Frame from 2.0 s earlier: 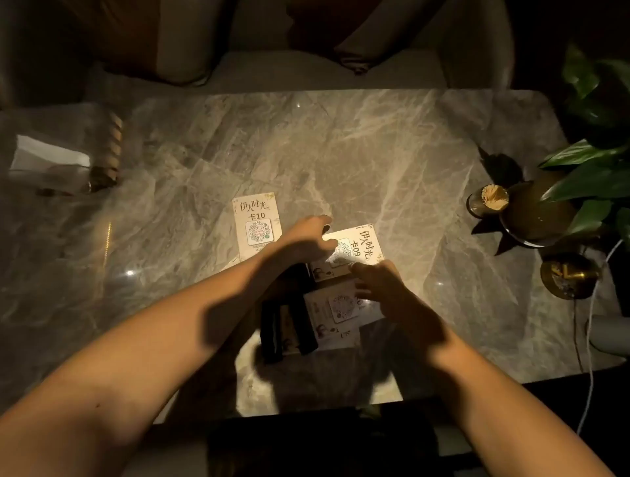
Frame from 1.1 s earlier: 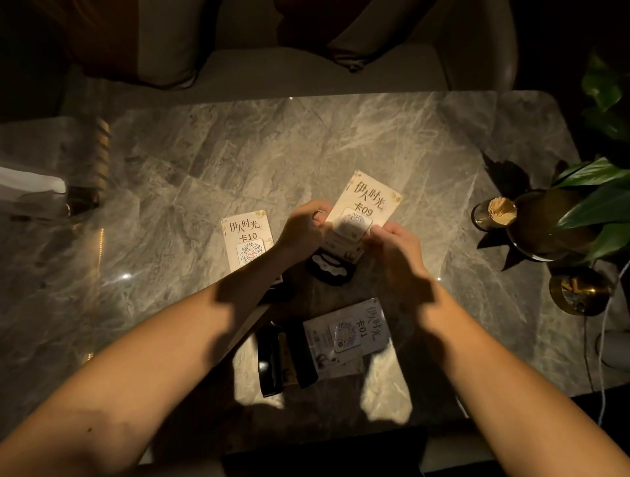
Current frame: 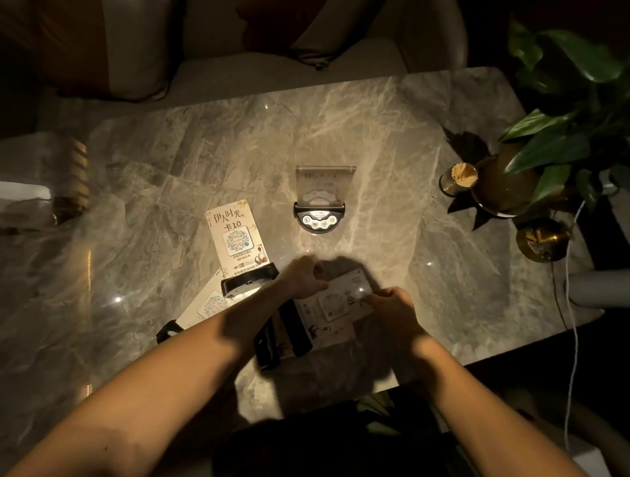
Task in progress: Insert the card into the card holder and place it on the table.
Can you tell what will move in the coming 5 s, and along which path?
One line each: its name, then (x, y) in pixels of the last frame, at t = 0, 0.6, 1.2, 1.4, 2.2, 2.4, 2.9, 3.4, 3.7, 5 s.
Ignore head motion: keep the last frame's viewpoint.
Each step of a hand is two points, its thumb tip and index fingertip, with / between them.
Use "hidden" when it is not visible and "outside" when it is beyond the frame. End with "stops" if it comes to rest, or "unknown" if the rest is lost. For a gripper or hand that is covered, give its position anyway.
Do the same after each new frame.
acrylic card holder 01: (327, 310) (338, 290) (382, 229) (382, 231) (376, 227) stops
acrylic card holder 06: (293, 344) (293, 344) (293, 344) (293, 344) (303, 333) (305, 333) (319, 306) (345, 274) stops
acrylic card holder 10: (239, 248) (239, 248) (239, 248) (239, 248) (239, 248) (239, 248) (239, 248) (239, 248) (239, 248) (243, 210)
left hand: (328, 284)/(322, 269) (327, 268)/(330, 271) (360, 222)/(360, 218) (362, 225)/(360, 221) (316, 302)/(309, 286) (309, 308)/(307, 293) (308, 287)/(307, 282) (327, 265)/(325, 263) (321, 270)/(316, 264) (216, 215)/(218, 210)
right hand: (366, 295)/(372, 299) (367, 287)/(363, 287) (416, 222)/(411, 218) (412, 229)/(407, 228) (336, 332)/(334, 332) (325, 347)/(325, 352) (344, 304)/(339, 300) (369, 270)/(367, 270) (362, 280)/(362, 278) (262, 214)/(261, 212)

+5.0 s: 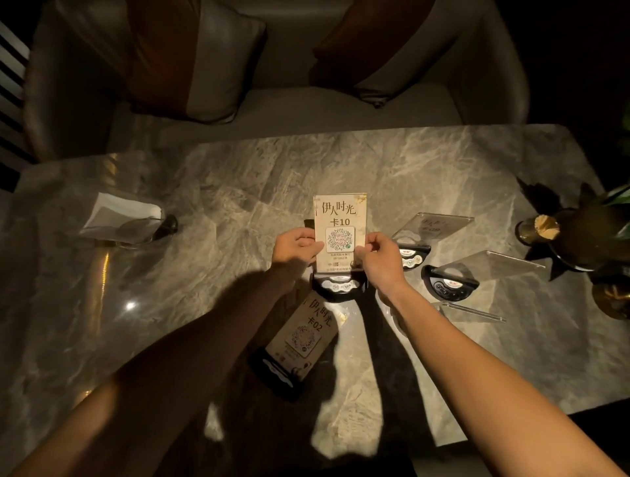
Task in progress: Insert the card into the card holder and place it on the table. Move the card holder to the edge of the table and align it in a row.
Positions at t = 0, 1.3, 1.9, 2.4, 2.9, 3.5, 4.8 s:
acrylic card holder 01: (472, 274) (472, 274) (472, 274) (472, 274) (472, 274) (472, 274) (624, 81)
acrylic card holder 02: (299, 343) (300, 343) (334, 308) (341, 310) (345, 320) stops
left hand: (319, 248)/(318, 243) (296, 309)/(297, 302) (319, 292)/(318, 284) (330, 306)/(324, 298) (407, 296)/(394, 279) (489, 240)/(483, 211) outside
right hand: (362, 250)/(360, 248) (329, 335)/(331, 338) (367, 301)/(369, 302) (375, 311)/(377, 312) (409, 339)/(402, 319) (541, 261)/(538, 235) outside

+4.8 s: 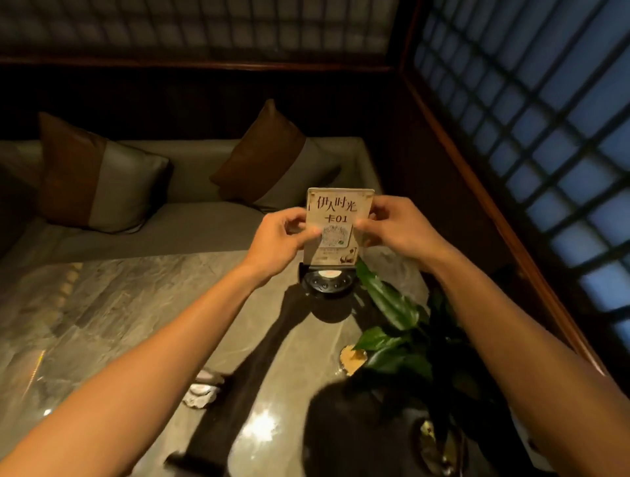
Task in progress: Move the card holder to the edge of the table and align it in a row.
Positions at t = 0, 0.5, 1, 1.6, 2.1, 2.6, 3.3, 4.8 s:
acrylic card holder 09: (200, 377) (200, 377) (200, 377) (200, 377) (200, 377) (200, 377) (217, 379) (322, 238)
acrylic card holder 01: (334, 239) (378, 227) (384, 249) (387, 247) (401, 239) stops
acrylic card holder 06: outside outside outside outside outside outside outside (280, 261)
left hand: (320, 229)/(324, 217) (375, 215)/(371, 214) (380, 235)/(379, 234) (367, 230)/(364, 225) (259, 268)/(257, 257) (189, 370)/(191, 342) (185, 377)/(183, 353) (279, 239)/(278, 233)
right hand: (357, 221)/(349, 207) (401, 212)/(396, 204) (405, 232)/(401, 226) (404, 241)/(402, 233) (288, 261)/(297, 234) (195, 386)/(196, 357) (231, 363)/(225, 363) (338, 216)/(333, 215)

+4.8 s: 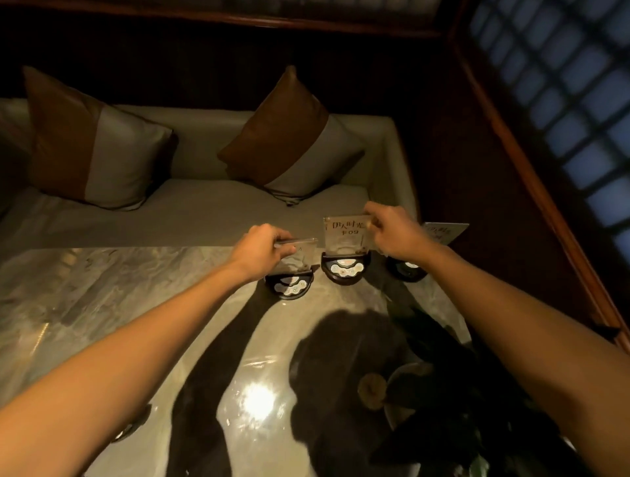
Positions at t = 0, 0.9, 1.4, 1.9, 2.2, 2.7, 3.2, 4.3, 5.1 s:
acrylic card holder 09: (346, 248) (365, 254) stops
acrylic card holder 06: (293, 268) (307, 254) stops
acrylic card holder 10: (85, 418) (85, 418) (85, 418) (85, 418) (78, 415) (95, 400) (209, 271) (241, 254) (250, 249)
acrylic card holder 02: outside outside outside outside outside outside (126, 352) (187, 258) (176, 252)
left hand: (295, 247)/(293, 238) (309, 239)/(308, 231) (204, 257)/(204, 243) outside outside outside (71, 326)/(83, 316) (175, 228)/(176, 208) (381, 240)/(384, 215)
right hand: (369, 224)/(362, 222) (387, 240)/(383, 229) (319, 237)/(328, 213) (40, 406)/(79, 344) (15, 459)/(40, 401) (87, 394)/(79, 388) (212, 257)/(206, 243) (249, 231)/(250, 217) (457, 235)/(459, 208)

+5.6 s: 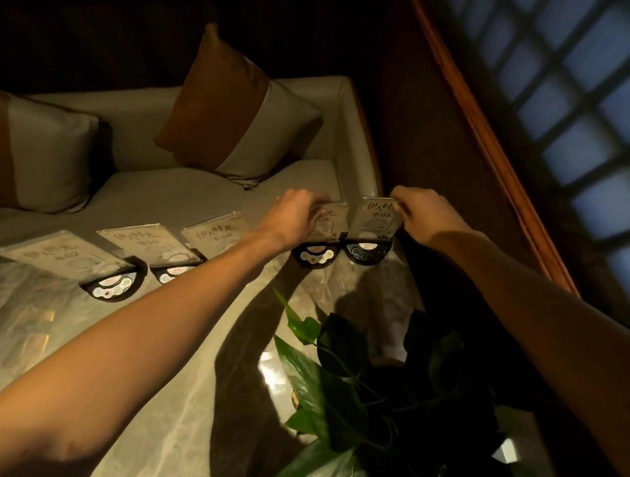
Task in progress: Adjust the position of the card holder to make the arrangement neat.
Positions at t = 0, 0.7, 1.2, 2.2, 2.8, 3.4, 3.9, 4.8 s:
acrylic card holder 09: (323, 234) (330, 230) (329, 229) (302, 229) stops
acrylic card holder 01: (373, 230) (380, 228) (379, 230) (386, 216) stops
acrylic card holder 06: (220, 239) (220, 239) (220, 239) (231, 249) (260, 238) (266, 233) (262, 233) (258, 242)
acrylic card holder 10: (157, 254) (157, 254) (157, 254) (157, 254) (157, 254) (157, 254) (157, 254) (183, 246)
left hand: (322, 212)/(329, 200) (330, 205)/(335, 197) (332, 206)/(335, 201) (202, 246)/(210, 225) (237, 217)/(242, 209) (245, 212)/(250, 204) (230, 218)/(230, 196) (159, 222)/(163, 212)
right hand: (396, 207)/(390, 207) (406, 202)/(400, 201) (402, 205)/(394, 205) (264, 213)/(256, 187) (266, 210)/(266, 213) (278, 210)/(274, 208) (275, 211)/(271, 206) (187, 216)/(189, 218)

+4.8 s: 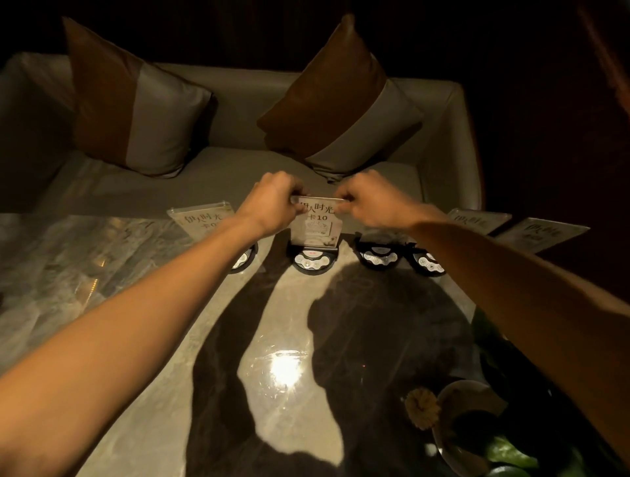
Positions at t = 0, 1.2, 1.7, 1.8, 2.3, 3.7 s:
acrylic card holder 10: (316, 234) (331, 231) (324, 237) stops
acrylic card holder 02: (212, 228) (212, 228) (212, 228) (221, 237) (240, 227) (268, 228)
left hand: (306, 208)/(309, 198) (320, 208)/(322, 201) (232, 224)/(237, 186) (200, 234)/(206, 203) (217, 207)/(220, 201) (254, 204)/(261, 195)
right hand: (335, 207)/(333, 209) (352, 207)/(348, 207) (298, 198)/(307, 171) (265, 204)/(266, 176) (253, 195)/(253, 194) (293, 201)/(292, 200)

